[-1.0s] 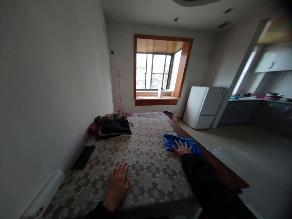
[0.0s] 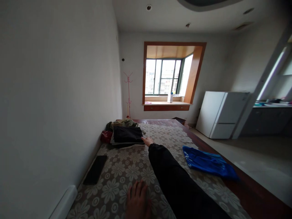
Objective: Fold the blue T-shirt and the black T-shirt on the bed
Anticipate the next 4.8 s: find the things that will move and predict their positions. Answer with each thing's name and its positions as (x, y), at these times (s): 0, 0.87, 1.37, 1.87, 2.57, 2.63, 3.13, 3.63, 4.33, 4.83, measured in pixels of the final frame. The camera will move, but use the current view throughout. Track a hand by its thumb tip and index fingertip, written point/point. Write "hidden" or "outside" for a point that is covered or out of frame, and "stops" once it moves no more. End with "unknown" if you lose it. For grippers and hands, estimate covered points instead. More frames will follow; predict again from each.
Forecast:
black T-shirt with chest logo: (127, 134) (167, 178) outside outside outside outside outside outside outside (192, 174)
left hand: (148, 203)/(148, 187) (135, 191)/(144, 177) unknown
right hand: (141, 138)/(142, 139) (147, 151)/(150, 157) outside outside (209, 158)/(211, 159) (210, 157)/(212, 159) (201, 183)/(206, 187) (207, 199)/(196, 182) outside unknown

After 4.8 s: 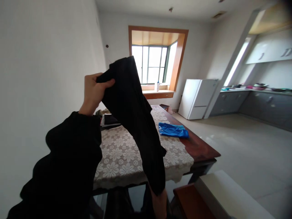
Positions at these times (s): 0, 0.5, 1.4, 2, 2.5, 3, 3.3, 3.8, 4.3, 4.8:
black T-shirt with chest logo: (138, 119) (122, 146) (131, 123) (136, 112) (133, 135) (133, 135) (132, 135) (131, 134) (131, 137) (133, 145)
left hand: (116, 82)/(112, 82) (110, 106)/(108, 105) (107, 84)/(112, 85) (109, 107)/(107, 103) (110, 136)/(108, 132) (109, 130)/(108, 128) (109, 131)/(108, 129) (107, 129)/(107, 128) (98, 142)/(99, 142) (112, 129)/(111, 129)

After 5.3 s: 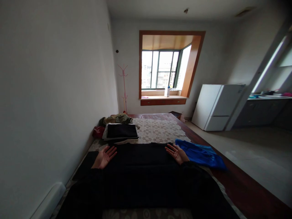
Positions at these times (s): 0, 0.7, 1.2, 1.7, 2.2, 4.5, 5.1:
black T-shirt with chest logo: (141, 173) (141, 173) (140, 173) (140, 173) (140, 174) hidden outside

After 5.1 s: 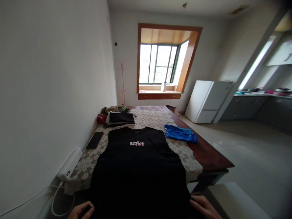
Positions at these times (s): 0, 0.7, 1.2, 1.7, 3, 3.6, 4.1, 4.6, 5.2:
black T-shirt with chest logo: (139, 170) (137, 157) (137, 151) (137, 152) (138, 140) (138, 133) stops
right hand: (190, 201)/(194, 210) (159, 131)/(157, 129) (156, 129)/(156, 129) (157, 129)/(157, 129) (147, 131)/(148, 127) (146, 134)/(147, 130) stops

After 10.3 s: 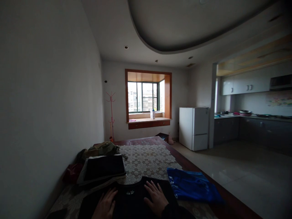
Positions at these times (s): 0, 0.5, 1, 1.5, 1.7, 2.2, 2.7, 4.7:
black T-shirt with chest logo: (130, 204) (130, 204) (130, 204) (130, 204) (130, 204) (130, 204) (130, 204) outside
left hand: (112, 203)/(119, 191) (109, 204)/(119, 192) (108, 204)/(119, 192) (107, 205)/(118, 191) (107, 206)/(118, 191) (108, 206)/(117, 191) (108, 205)/(117, 192) outside

